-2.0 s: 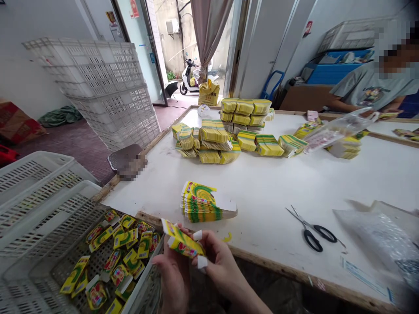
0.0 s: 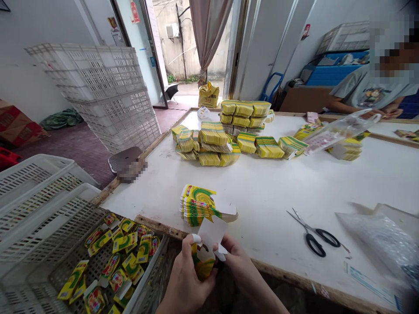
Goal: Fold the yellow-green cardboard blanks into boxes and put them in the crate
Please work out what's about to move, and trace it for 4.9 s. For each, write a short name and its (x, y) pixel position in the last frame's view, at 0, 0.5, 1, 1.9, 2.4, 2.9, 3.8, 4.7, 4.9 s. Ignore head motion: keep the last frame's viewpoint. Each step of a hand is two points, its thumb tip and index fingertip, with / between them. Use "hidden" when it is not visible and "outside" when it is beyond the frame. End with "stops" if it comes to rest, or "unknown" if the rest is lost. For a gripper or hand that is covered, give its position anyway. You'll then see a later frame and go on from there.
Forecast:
yellow-green cardboard box: (206, 251) (206, 255) (201, 251) (180, 249) hidden hidden hidden hidden hidden
yellow-green cardboard box: (203, 196) (203, 196) (203, 196) (203, 196) (201, 198) (172, 251) (199, 252) (200, 259) (213, 269)
left hand: (209, 266)/(200, 241) (206, 266)/(199, 233) (204, 263)/(195, 233) (180, 258)/(171, 234) (185, 256)/(178, 236) (145, 260)/(174, 236) (211, 265)/(195, 232) (209, 270)/(192, 239) (218, 282)/(207, 249)
right hand: (214, 242)/(207, 239) (212, 258)/(201, 234) (216, 257)/(204, 253) (204, 251)/(204, 218) (217, 214)/(212, 197) (183, 287)/(184, 259) (218, 259)/(206, 250) (228, 250)/(198, 251) (212, 250)/(206, 251)

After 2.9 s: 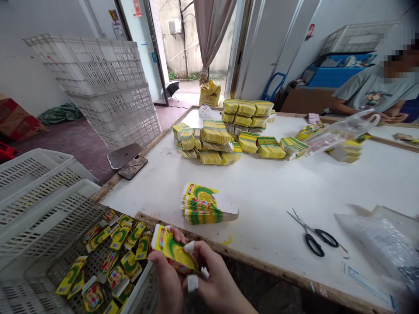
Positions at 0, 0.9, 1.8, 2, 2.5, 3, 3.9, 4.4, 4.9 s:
yellow-green cardboard box: (175, 249) (201, 250) (202, 257) (215, 267) (205, 259) (201, 258) (186, 245) hidden hidden
yellow-green cardboard box: (204, 194) (204, 194) (204, 194) (204, 194) (204, 194) (204, 194) (204, 194) (201, 195) (176, 249)
left hand: (148, 257)/(176, 234) (212, 263)/(196, 230) (210, 268)/(193, 236) (219, 279)/(208, 247) (212, 270)/(203, 235) (204, 273)/(200, 245) (185, 252)/(174, 233) (169, 249)/(161, 234) (156, 262)/(192, 228)
right hand: (184, 284)/(185, 256) (220, 257)/(208, 248) (230, 248)/(199, 249) (214, 248)/(207, 249) (211, 264)/(197, 238) (216, 259)/(207, 260) (204, 243)/(206, 213) (221, 213)/(211, 197) (187, 281)/(189, 256)

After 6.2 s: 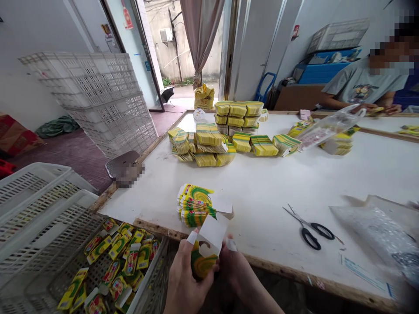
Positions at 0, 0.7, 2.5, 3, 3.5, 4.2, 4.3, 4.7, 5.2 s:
yellow-green cardboard box: (198, 194) (198, 194) (198, 194) (198, 196) (195, 198) (183, 248) (192, 245) (199, 261) (204, 259)
right hand: (222, 237)/(208, 247) (209, 255)/(209, 253) unknown

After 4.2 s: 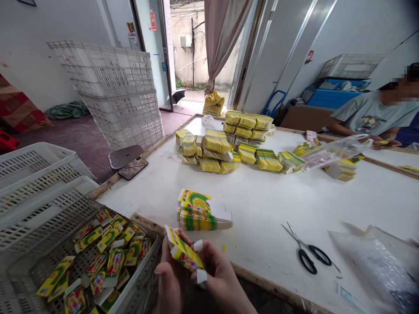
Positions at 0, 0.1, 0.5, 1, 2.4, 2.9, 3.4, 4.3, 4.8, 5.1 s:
yellow-green cardboard box: (184, 249) (192, 248) (199, 265) (204, 265) (211, 264) (205, 264) (200, 264) hidden hidden hidden
yellow-green cardboard box: (196, 201) (196, 201) (196, 201) (196, 201) (196, 201) (196, 201) (196, 201) (195, 203) (195, 204) (160, 256)
left hand: (161, 260)/(188, 239) (181, 247)/(185, 236) (200, 293)/(201, 239) (206, 283)/(199, 242) (207, 277)/(207, 253) (204, 273)/(200, 239) (197, 278)/(198, 248) (161, 248)/(155, 235) (175, 255)/(173, 233) (145, 256)/(171, 239)
right hand: (188, 276)/(193, 254) (199, 260)/(199, 253) (207, 271)/(201, 273) (218, 242)/(208, 252) (208, 258)/(207, 254) (209, 268)/(200, 242) (211, 278)/(201, 261) (212, 217)/(205, 202) (207, 227)/(204, 207) (168, 301)/(176, 262)

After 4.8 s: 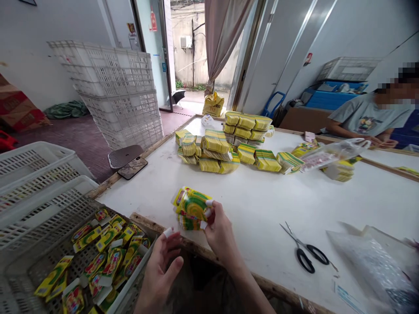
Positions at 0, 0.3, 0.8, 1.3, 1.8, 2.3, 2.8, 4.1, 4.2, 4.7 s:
yellow-green cardboard box: (194, 203) (159, 254) (191, 246) (193, 256) (201, 267) (207, 266) (200, 259) (197, 248) (192, 251) (192, 252)
left hand: (175, 253)/(172, 232) (144, 254)/(170, 238) (166, 244)/(181, 237) (203, 268)/(191, 238) (206, 279)/(193, 244) (210, 285)/(203, 261) (193, 271)/(190, 240) (186, 252)/(177, 232) (182, 245)/(177, 234) (186, 247)/(183, 238)
right hand: (206, 226)/(203, 206) (167, 298)/(175, 260) (213, 251)/(207, 257) (208, 267)/(198, 268) (210, 245)/(199, 258) (201, 259)/(199, 257) (207, 261)/(197, 240) (206, 263)/(203, 247) (205, 265)/(202, 251) (203, 268)/(201, 234)

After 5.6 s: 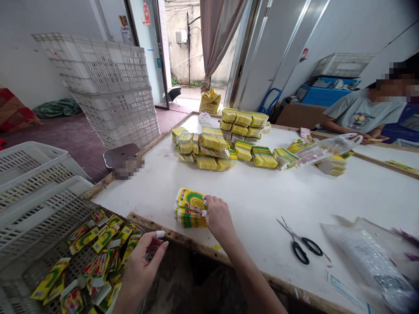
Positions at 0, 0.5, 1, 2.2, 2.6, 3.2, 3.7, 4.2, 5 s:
yellow-green cardboard box: (192, 199) (190, 204) (171, 244) (201, 259) (196, 255) (198, 260) (192, 261) (194, 262) hidden
left hand: (167, 243)/(163, 236) (174, 252)/(174, 233) unknown
right hand: (211, 211)/(202, 202) (201, 225)/(201, 207) (182, 268)/(183, 248) (215, 243)/(211, 241) (216, 253)/(199, 247) (194, 277)/(193, 237) (202, 272)/(193, 249) (204, 273)/(197, 267) (213, 212)/(206, 201)

